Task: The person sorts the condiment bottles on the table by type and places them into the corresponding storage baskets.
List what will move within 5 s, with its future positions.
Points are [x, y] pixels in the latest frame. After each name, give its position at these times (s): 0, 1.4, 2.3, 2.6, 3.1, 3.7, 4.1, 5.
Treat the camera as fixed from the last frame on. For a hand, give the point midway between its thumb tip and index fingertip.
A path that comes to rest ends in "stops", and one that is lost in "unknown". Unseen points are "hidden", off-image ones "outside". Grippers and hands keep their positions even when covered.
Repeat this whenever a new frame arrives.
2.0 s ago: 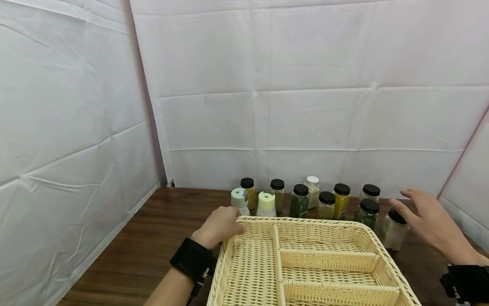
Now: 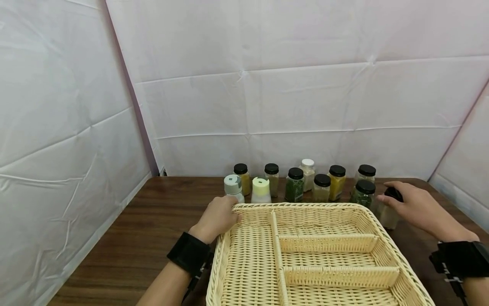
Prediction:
black-lidded jar of beige powder: [390, 209] [391, 195] [390, 189] [383, 189] [372, 193] [357, 202] [351, 209] [351, 215]
right hand: [378, 188] [384, 174] [383, 164] [376, 166] [364, 172] [347, 183] [340, 191] [336, 203]

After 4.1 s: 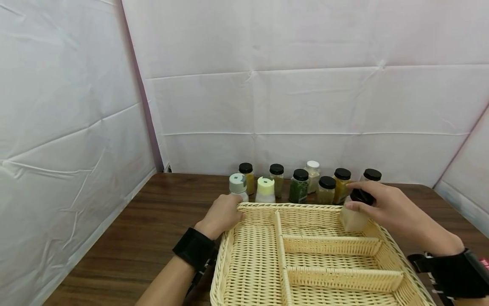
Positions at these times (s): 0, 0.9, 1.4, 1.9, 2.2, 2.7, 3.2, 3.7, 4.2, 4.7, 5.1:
right hand: [345, 194] [340, 205] [342, 209] [341, 210] [341, 209] [340, 206] [349, 195] [361, 186] [369, 184] [371, 183] [364, 180]

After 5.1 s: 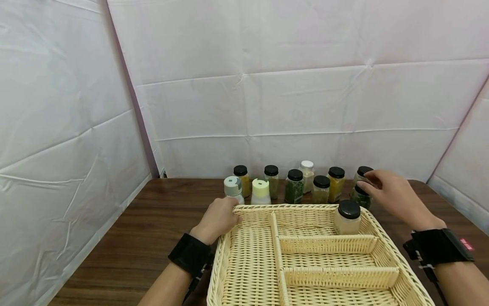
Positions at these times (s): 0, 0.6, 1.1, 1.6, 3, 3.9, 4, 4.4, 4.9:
black-lidded jar of green herbs: [361, 196] [362, 195] [362, 193] [362, 194] [363, 193] [372, 187] [373, 186] [379, 178] [383, 175]
right hand: [358, 178] [353, 182] [352, 183] [352, 184] [354, 181] [360, 170] [362, 169] [370, 162] [374, 158]

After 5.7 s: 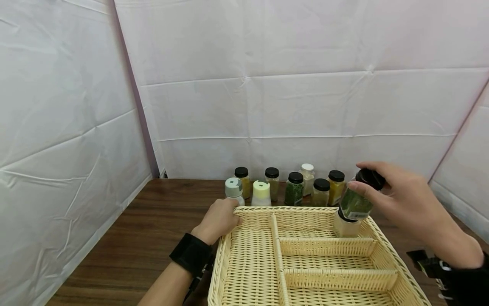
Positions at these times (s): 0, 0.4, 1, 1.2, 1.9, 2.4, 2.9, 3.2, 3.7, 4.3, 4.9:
black-lidded jar of green herbs: [360, 196] [355, 211] [346, 248] [347, 256] [346, 277] [350, 285] [353, 289] stops
right hand: [351, 175] [340, 190] [332, 226] [333, 236] [336, 266] [340, 280] [344, 288] [345, 288] [346, 292] [346, 291] [340, 280]

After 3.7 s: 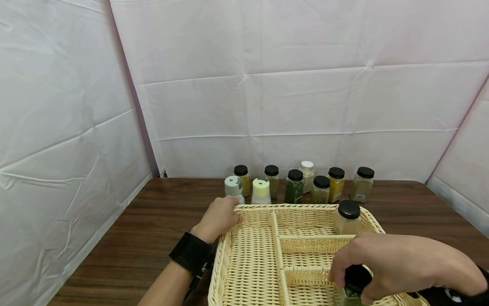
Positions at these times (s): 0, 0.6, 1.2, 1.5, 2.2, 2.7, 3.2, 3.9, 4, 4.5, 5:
right hand: [347, 290] [347, 289] [340, 277] [333, 249] [346, 186] [356, 167] [364, 158] [368, 156] [366, 157] [362, 164] [357, 170]

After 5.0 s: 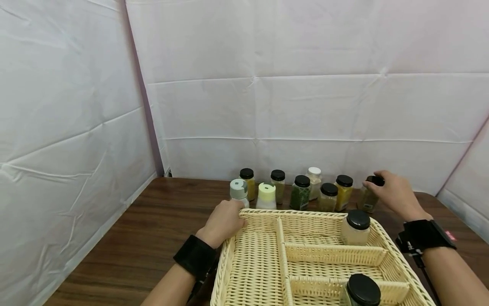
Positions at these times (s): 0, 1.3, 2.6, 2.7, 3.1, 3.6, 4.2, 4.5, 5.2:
black-lidded jar of olive-brown spice: [370, 195] [369, 195] [374, 188] [373, 187] [373, 184] [370, 181] [371, 180] [367, 181] [352, 190]
right hand: [367, 178] [366, 178] [370, 172] [369, 171] [370, 169] [368, 166] [369, 165] [365, 166] [351, 175]

